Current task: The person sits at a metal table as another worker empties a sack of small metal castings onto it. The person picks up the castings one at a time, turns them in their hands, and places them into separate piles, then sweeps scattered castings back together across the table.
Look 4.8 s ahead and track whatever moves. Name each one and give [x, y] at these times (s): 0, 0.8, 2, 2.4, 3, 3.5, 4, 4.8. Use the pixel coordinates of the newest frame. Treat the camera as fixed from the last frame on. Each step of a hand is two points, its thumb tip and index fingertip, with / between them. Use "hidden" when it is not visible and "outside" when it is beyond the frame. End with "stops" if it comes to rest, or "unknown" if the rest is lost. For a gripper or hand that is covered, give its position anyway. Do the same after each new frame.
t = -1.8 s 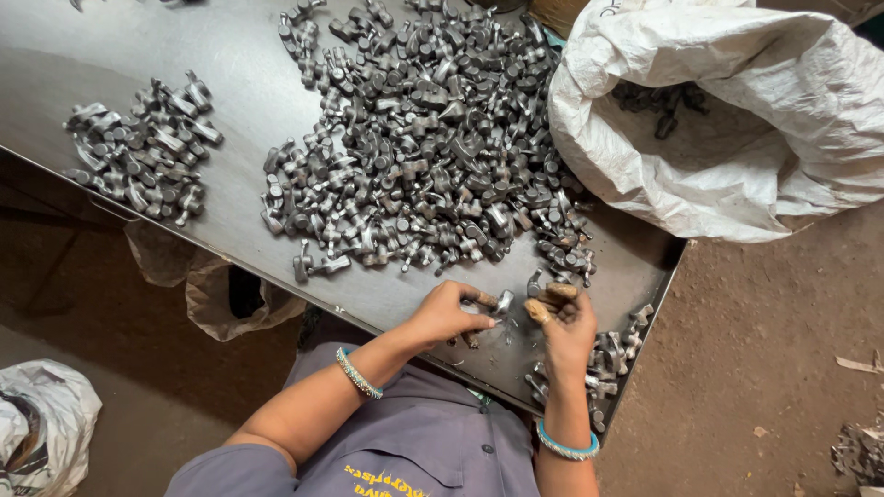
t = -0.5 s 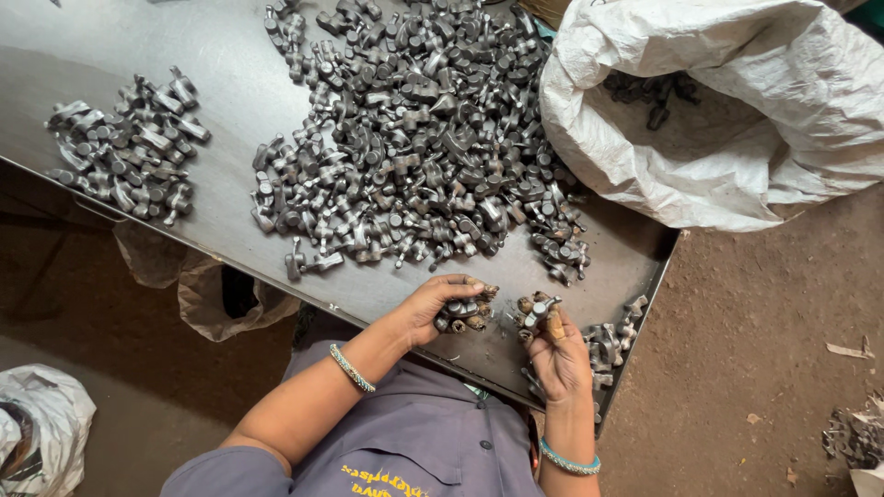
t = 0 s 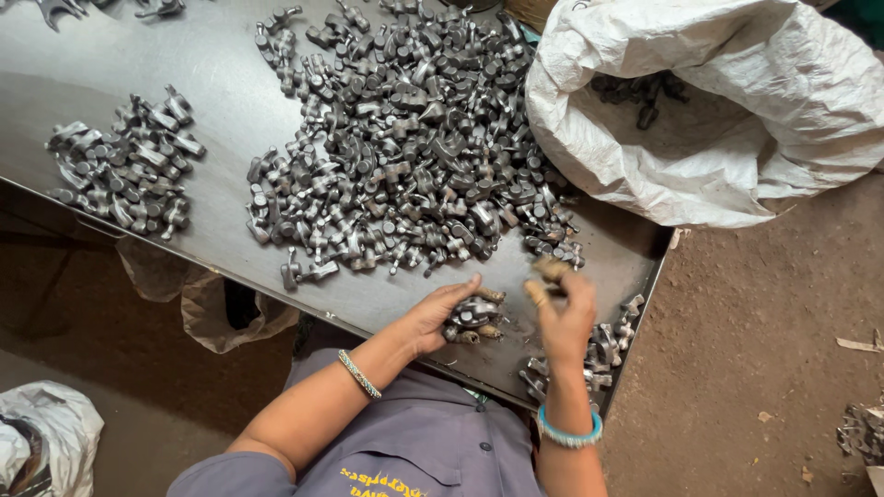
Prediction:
small metal casting: hidden [535, 300] hidden [522, 301] [503, 312] [479, 313] hidden hidden
small metal casting: hidden hidden hidden hidden hidden hidden [421, 261] [496, 296]
left hand: [474, 278]/[495, 299] [476, 294]/[485, 298] [621, 150]/[613, 125] [501, 304]/[501, 283] [486, 305]/[487, 296] [475, 289]/[481, 293] [411, 247]/[410, 243] [482, 284]/[482, 268]
right hand: [527, 292]/[537, 271] [538, 324]/[561, 312] [523, 302]/[531, 290] [535, 314]/[548, 295] [521, 319]/[524, 300] [485, 327]/[494, 308] [437, 268]/[457, 220] [482, 328]/[508, 294]

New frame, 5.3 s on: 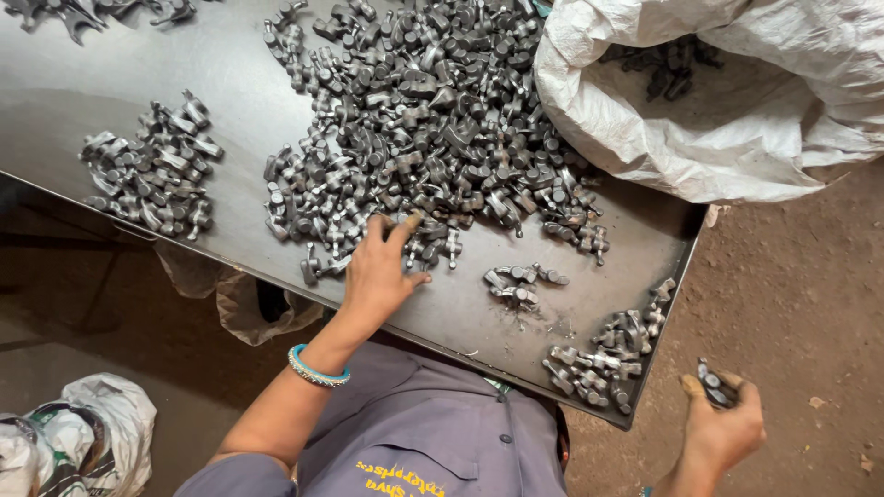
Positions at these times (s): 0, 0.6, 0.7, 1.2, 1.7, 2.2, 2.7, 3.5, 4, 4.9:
small metal casting: hidden hidden hidden [553, 312] [536, 310] [594, 346] hidden hidden hidden hidden
handful of small metal castings: hidden hidden hidden hidden hidden hidden hidden [540, 318] [456, 263] [465, 272]
left hand: [429, 279]/[416, 214] [438, 290]/[433, 228] [448, 293]/[444, 236] [503, 309]/[507, 256] [515, 311]/[514, 311] [499, 307]/[489, 290] [461, 288]/[458, 239] [532, 304]/[541, 284] [449, 244]/[454, 233] [485, 286]/[481, 257]
right hand: [686, 376]/[718, 374] [481, 290]/[485, 267] [490, 298]/[490, 279] [566, 329]/[586, 301] [552, 324]/[557, 305] [584, 354]/[596, 343] [563, 309]/[573, 286] [556, 324]/[550, 305] [506, 299]/[526, 269] [696, 392]/[733, 394]

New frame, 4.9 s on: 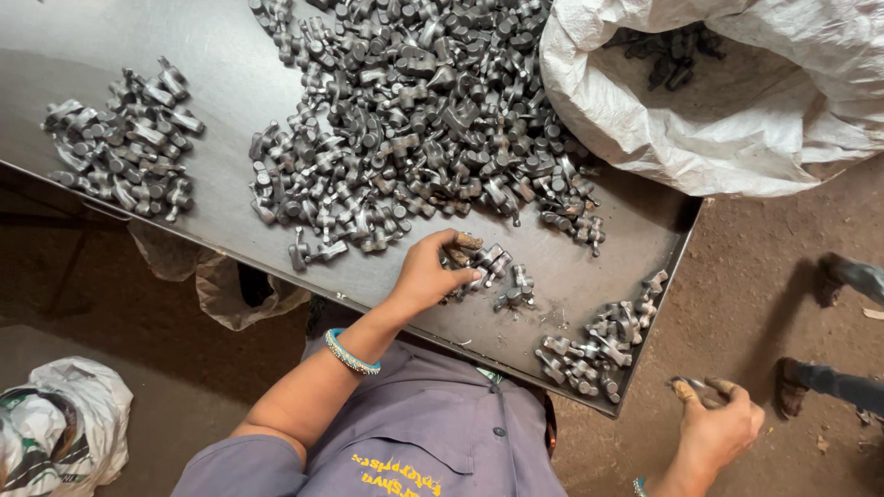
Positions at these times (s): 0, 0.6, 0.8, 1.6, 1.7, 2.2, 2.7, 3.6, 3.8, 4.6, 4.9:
handful of small metal castings: [457, 260] [467, 278] [473, 289] [443, 276] [432, 266] [441, 266] [459, 289] [460, 274] [460, 272] [450, 286] [455, 288]
small metal casting: hidden hidden hidden hidden [517, 279] [542, 297] [506, 291] hidden hidden hidden hidden
small metal casting: hidden hidden hidden hidden hidden hidden hidden [532, 289] [527, 290] [543, 285] [551, 289]
left hand: [478, 274]/[474, 245] [487, 297]/[478, 264] [506, 298]/[504, 287] [453, 237]/[460, 253] [437, 225]/[443, 245] [441, 223]/[451, 247] [465, 244]/[488, 265] [479, 279]/[482, 248] [481, 270]/[484, 268] [459, 258]/[478, 266] [465, 263]/[485, 270]
right hand: [679, 381]/[714, 383] [517, 303]/[533, 291] [534, 300]/[543, 288] [532, 302]/[541, 267] [522, 303]/[528, 272] [563, 299]/[551, 286] [527, 289]/[519, 274] [542, 303]/[545, 287] [542, 300]/[535, 285] [556, 298]/[546, 279] [558, 299]/[546, 280]

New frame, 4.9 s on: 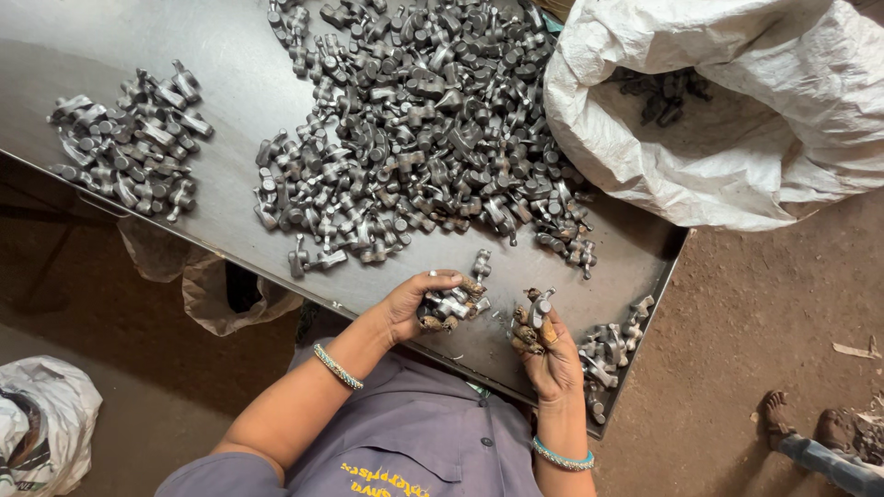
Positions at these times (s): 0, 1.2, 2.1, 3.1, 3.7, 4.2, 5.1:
small metal casting: [540, 308] [677, 387] hidden hidden hidden hidden hidden
small metal casting: [481, 265] [473, 268] [502, 315] [455, 269] [473, 298] [467, 309] hidden
small metal casting: hidden [541, 254] [541, 254] [541, 254] [541, 254] [539, 246] [518, 300]
left hand: [459, 278]/[477, 286] [464, 278]/[477, 254] [494, 302]/[505, 284] [447, 246]/[453, 245] [482, 268]/[487, 272] [488, 275]/[492, 283] [501, 289]/[503, 300]
right hand: [546, 318]/[535, 299] [648, 376]/[664, 374] [515, 326]/[518, 314] [509, 294]/[519, 278] [541, 304]/[527, 294] [527, 260]/[535, 243] [536, 305]/[537, 289]

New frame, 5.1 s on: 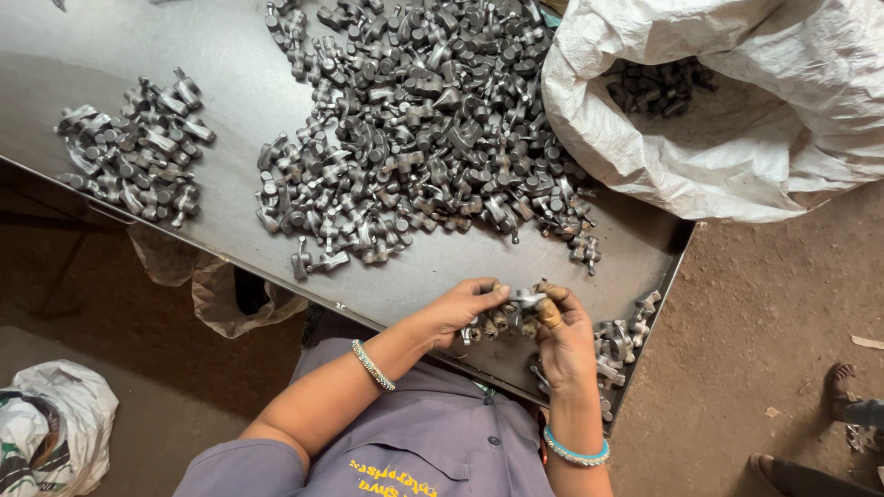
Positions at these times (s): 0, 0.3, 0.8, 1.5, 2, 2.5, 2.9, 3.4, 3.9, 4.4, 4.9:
handful of small metal castings: [478, 323] [468, 308] [477, 311] [466, 296] [462, 292] [447, 307] [424, 296] [437, 308] [473, 306] [476, 310] [458, 285]
left hand: [506, 288]/[509, 299] [490, 272]/[493, 281] [504, 282]/[503, 285] [481, 260]/[486, 267] [485, 287]/[483, 275] [470, 296]/[465, 296] [445, 274]/[447, 279] [465, 283]/[474, 292] [497, 269]/[504, 295] [502, 267]/[509, 299] [465, 254]/[481, 273]
right hand: [542, 303]/[543, 287] [521, 303]/[526, 281] [535, 309]/[542, 287] [547, 241]/[570, 214] [505, 303]/[528, 286] [482, 318]/[503, 298] [472, 308]/[484, 286] [484, 316]/[485, 292] [530, 292]/[529, 282] [546, 292]/[534, 295] [502, 291]/[547, 273]

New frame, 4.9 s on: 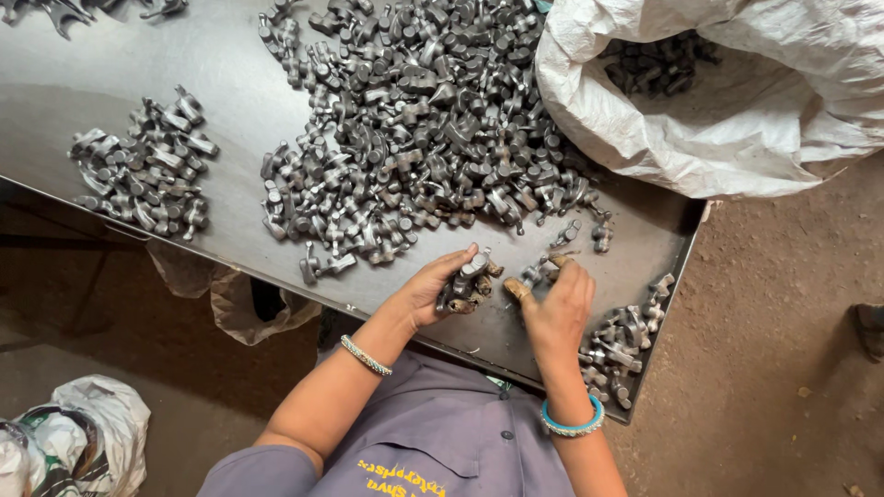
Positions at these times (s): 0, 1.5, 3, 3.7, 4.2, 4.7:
handful of small metal castings: [467, 280] [437, 282] [568, 159] hidden hidden hidden
cluster of small metal castings: [311, 229] [311, 229] [311, 229] [319, 239] [312, 221] [362, 238]
left hand: [473, 249]/[490, 267] [442, 265]/[448, 263] [588, 181]/[588, 151] [317, 219]/[294, 130] [328, 233]/[318, 124] [383, 261]/[348, 173]
right hand: [512, 284]/[556, 263] [490, 287]/[487, 278] [525, 286]/[534, 260] [434, 239]/[439, 195] [355, 261]/[339, 225] [420, 273]/[403, 244]

